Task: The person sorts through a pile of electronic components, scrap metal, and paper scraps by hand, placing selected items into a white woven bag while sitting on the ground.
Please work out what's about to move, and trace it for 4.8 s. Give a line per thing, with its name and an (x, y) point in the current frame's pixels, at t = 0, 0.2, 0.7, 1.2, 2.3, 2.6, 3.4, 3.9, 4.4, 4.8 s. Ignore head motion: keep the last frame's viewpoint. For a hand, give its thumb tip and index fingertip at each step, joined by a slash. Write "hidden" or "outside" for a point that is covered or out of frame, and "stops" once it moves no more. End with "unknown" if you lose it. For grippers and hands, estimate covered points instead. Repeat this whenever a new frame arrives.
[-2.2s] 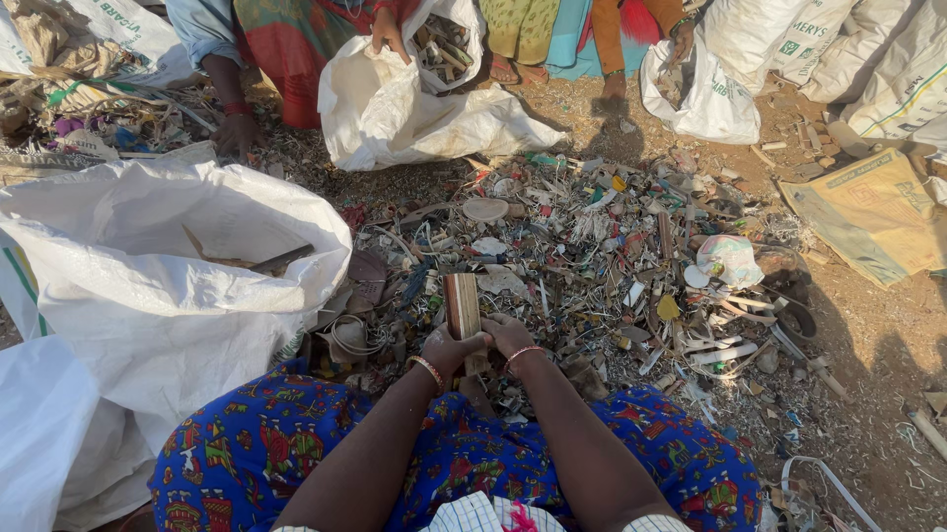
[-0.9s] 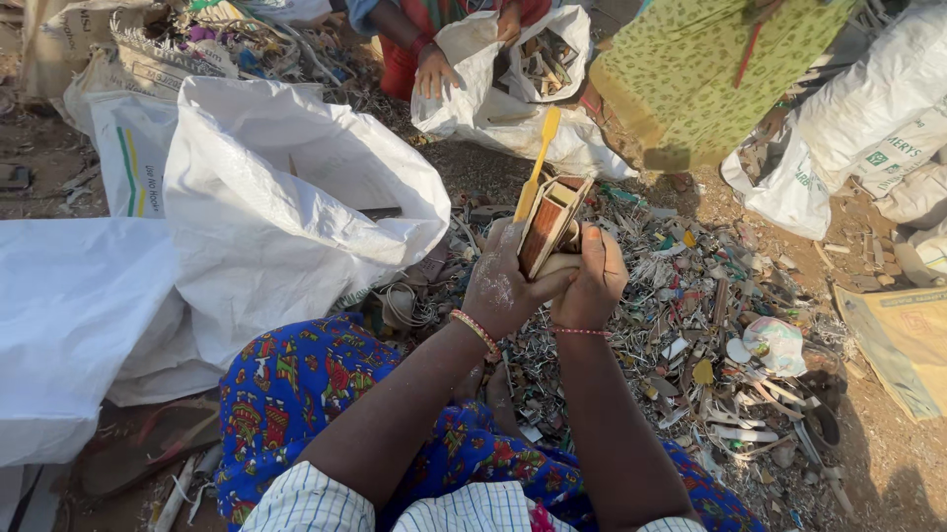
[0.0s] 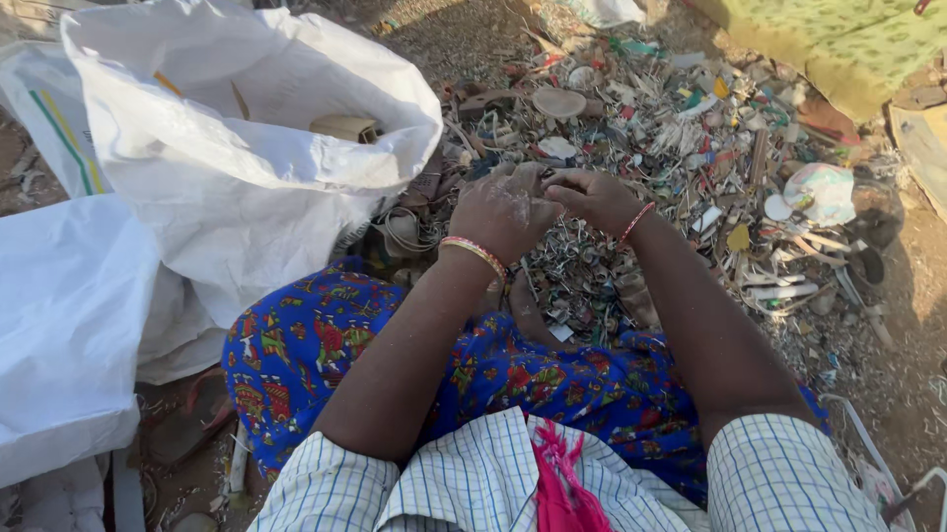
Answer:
wide tan pipe piece: (636, 300) (636, 300) (625, 276) (615, 252) (505, 188) (504, 183) (552, 217) (539, 209) (540, 206) (521, 193)
flat tan plastic shard: (587, 182) (587, 182) (587, 182) (587, 182) (580, 251) (578, 264) (609, 234) (588, 242) (593, 253) (573, 250)
left hand: (555, 208)/(531, 165) (599, 288)/(583, 254) (563, 266)/(548, 239) (585, 279)/(562, 237) (506, 199)/(500, 210) (507, 193)/(502, 203) (550, 243)/(561, 229) (548, 235)/(558, 223) (544, 233)/(558, 214) (530, 219)/(540, 197)
right hand: (554, 197)/(548, 190) (644, 229)/(644, 221) (636, 308)/(632, 290) (639, 248)/(634, 244) (548, 223)/(561, 202) (595, 267)/(586, 254) (613, 216)/(607, 197) (565, 205)/(586, 199) (572, 211)/(579, 205) (548, 224)/(566, 222)

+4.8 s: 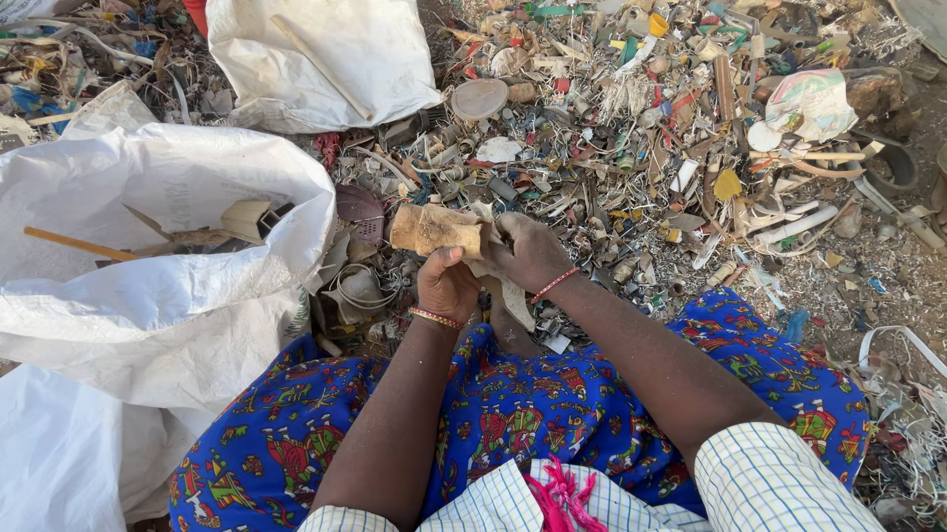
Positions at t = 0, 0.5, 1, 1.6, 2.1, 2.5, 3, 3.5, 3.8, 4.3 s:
wide tan pipe piece: (436, 231) (431, 222) (429, 215) (296, 226) (158, 237) stops
flat tan plastic shard: (503, 278) (489, 269) (508, 250) (502, 235) (497, 227) (482, 225) (483, 225) (462, 234) (445, 234) (494, 248)
white and teal paper label: hidden hidden hidden hidden hidden hidden hidden (465, 236) (464, 262) (509, 240)
left hand: (455, 253)/(467, 221) (442, 248)/(457, 215) (442, 228)/(441, 219) (454, 212)/(451, 197) (491, 234)/(503, 257) (486, 231)/(490, 239) (483, 229)/(488, 239) (447, 229)/(476, 226) (416, 210)/(458, 203) (459, 251)/(484, 223)
right hand: (482, 247)/(503, 238) (489, 238)/(487, 230) (522, 221)/(514, 212) (524, 206)/(516, 190) (505, 230)/(526, 239) (488, 241)/(504, 242) (491, 238)/(509, 253) (475, 262)/(487, 248) (485, 269)/(476, 249) (525, 205)/(478, 259)

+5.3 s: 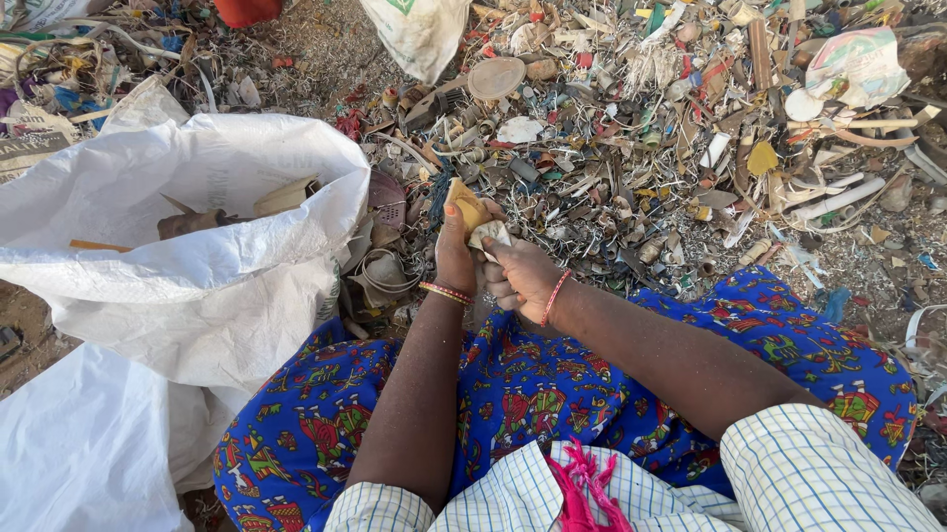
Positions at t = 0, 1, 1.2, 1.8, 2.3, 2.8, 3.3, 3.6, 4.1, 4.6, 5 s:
flat tan plastic shard: (468, 210) (400, 235) (393, 242) (445, 220) (462, 212) (467, 205) (487, 226) (497, 234) (465, 212) (438, 206) (438, 202)
white and teal paper label: (491, 235) (475, 300) (464, 326) hidden hidden hidden hidden hidden hidden hidden hidden
small cream pipe fitting: hidden hidden hidden hidden hidden hidden hidden (562, 211) (499, 233) (472, 223) (476, 221)
left hand: (438, 206)/(487, 204) (350, 221)/(402, 209) (357, 212)/(394, 208) (469, 228)/(465, 230) (489, 219)/(482, 212) (495, 211)/(485, 204) (479, 218)/(487, 234) (477, 218)/(493, 221) (480, 210)/(477, 216) (440, 201)/(449, 208) (447, 197)/(448, 205)
right hand: (486, 240)/(490, 257) (477, 324)/(475, 345) (470, 359)/(474, 379) unknown

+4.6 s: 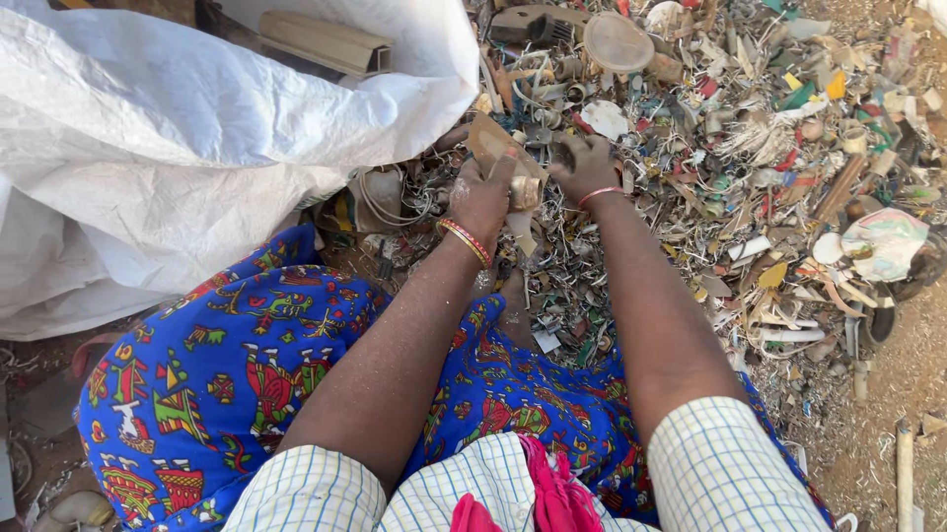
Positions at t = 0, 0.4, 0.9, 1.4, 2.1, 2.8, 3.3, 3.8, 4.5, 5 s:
flat tan plastic shard: (500, 152) (503, 148) (544, 188) (561, 204) (581, 237) (544, 205) (546, 216) (535, 204) (538, 210) (544, 198)
small cream pipe fitting: (525, 192) (532, 193) (536, 226) (544, 243) (544, 261) (523, 222) (514, 251) (507, 245) (510, 252) (514, 254)
small grey-brown scrap: hidden hidden hidden hidden hidden hidden (577, 198) (520, 200) (524, 210) hidden
clear and orange plastic scrap: hidden hidden hidden hidden hidden hidden hidden hidden (648, 241) (543, 227)
tangled whitish cord: hidden (566, 175) (626, 174) (656, 209) (583, 156) stops
left hand: (511, 150)/(506, 159) (523, 151)/(506, 155) (544, 195)/(544, 192) (563, 207)/(563, 206) (585, 230)/(582, 227) (536, 184)/(541, 192) (531, 175)/(541, 197) (521, 177)/(528, 187) (526, 184)/(533, 197) (538, 177)/(542, 197)
right hand: (560, 172)/(570, 140) (593, 260)/(588, 238) (668, 221)/(665, 204) (678, 222)/(675, 214) (643, 206)/(636, 202) (581, 234)/(572, 202) (594, 211)/(593, 193) (578, 247)/(584, 232) (655, 229)/(650, 224) (599, 212)/(603, 202)

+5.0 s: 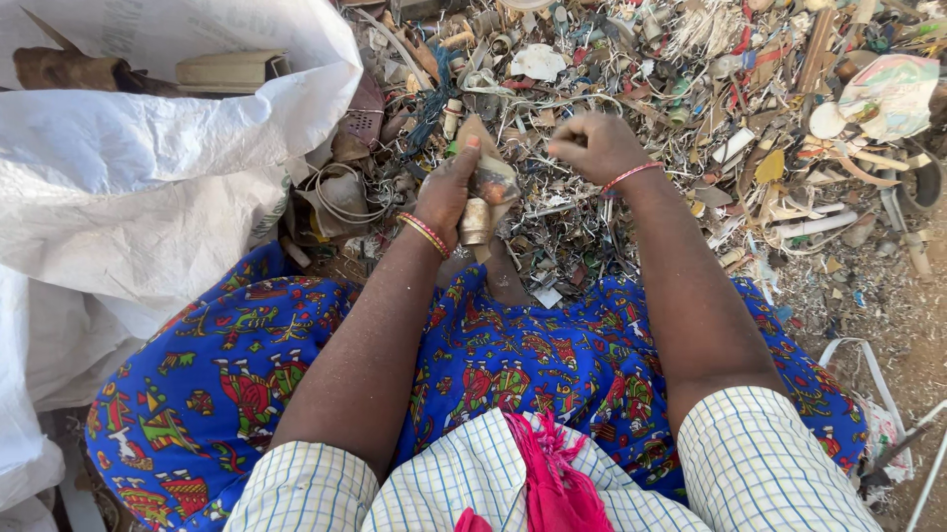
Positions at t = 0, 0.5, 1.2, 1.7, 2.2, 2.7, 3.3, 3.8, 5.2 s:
flat tan plastic shard: (488, 160) (480, 146) (462, 135) (470, 139) (481, 138) stops
clear and orange plastic scrap: (496, 188) (492, 178) (480, 167) (482, 167) (493, 169) stops
tangled whitish cord: (547, 121) (581, 133) (521, 132) (683, 147) (535, 222) (575, 189) (667, 116) (566, 173) (682, 162)
left hand: (473, 140)/(490, 160) (465, 134)/(481, 148) (450, 126)/(466, 143) (451, 123)/(470, 134) (463, 126)/(481, 140) (466, 126)/(485, 144) (462, 123)/(481, 140) stops
right hand: (551, 159)/(556, 149) (578, 180)/(578, 170) (569, 169)/(561, 152) (670, 185)/(689, 164) (557, 266)/(534, 224) (605, 193)/(614, 179) (655, 144)/(655, 143) (585, 205)/(591, 173) (668, 183)/(668, 167)

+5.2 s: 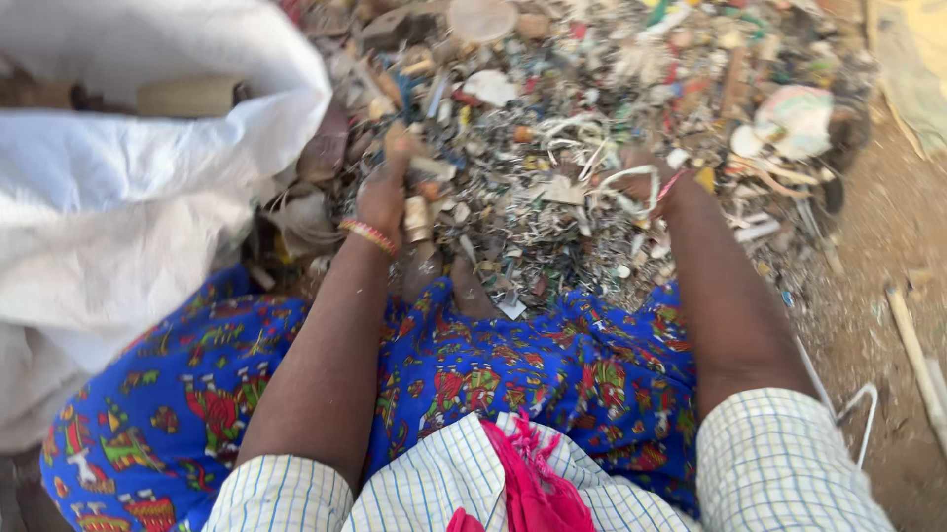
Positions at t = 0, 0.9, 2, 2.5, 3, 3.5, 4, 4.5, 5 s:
flat tan plastic shard: (419, 157) (396, 185) hidden (340, 1) (220, 23) (116, 42) stops
small cream pipe fitting: (417, 217) (374, 228) (381, 231) (363, 127) hidden hidden hidden hidden hidden
clear and orange plastic scrap: (429, 183) (387, 195) hidden (378, 74) hidden hidden hidden hidden hidden
tangled whitish cord: (604, 166) (861, 407) hidden hidden hidden hidden hidden hidden hidden
left hand: (397, 144)/(413, 160) (369, 157)/(383, 160) (378, 167)/(392, 175) (345, 4)/(346, 12) (121, 56)/(78, 13) (196, 106)/(192, 97) (322, 112)/(284, 30) (453, 215)/(428, 175) (454, 218)/(430, 188)
right hand: (593, 185)/(593, 171) (891, 406)/(887, 403) (843, 347)/(851, 342) (492, 195)/(485, 168) (483, 235)/(478, 216) (489, 235)/(484, 216) (494, 233)/(483, 216) (544, 174)/(546, 157) (521, 182)/(561, 183)

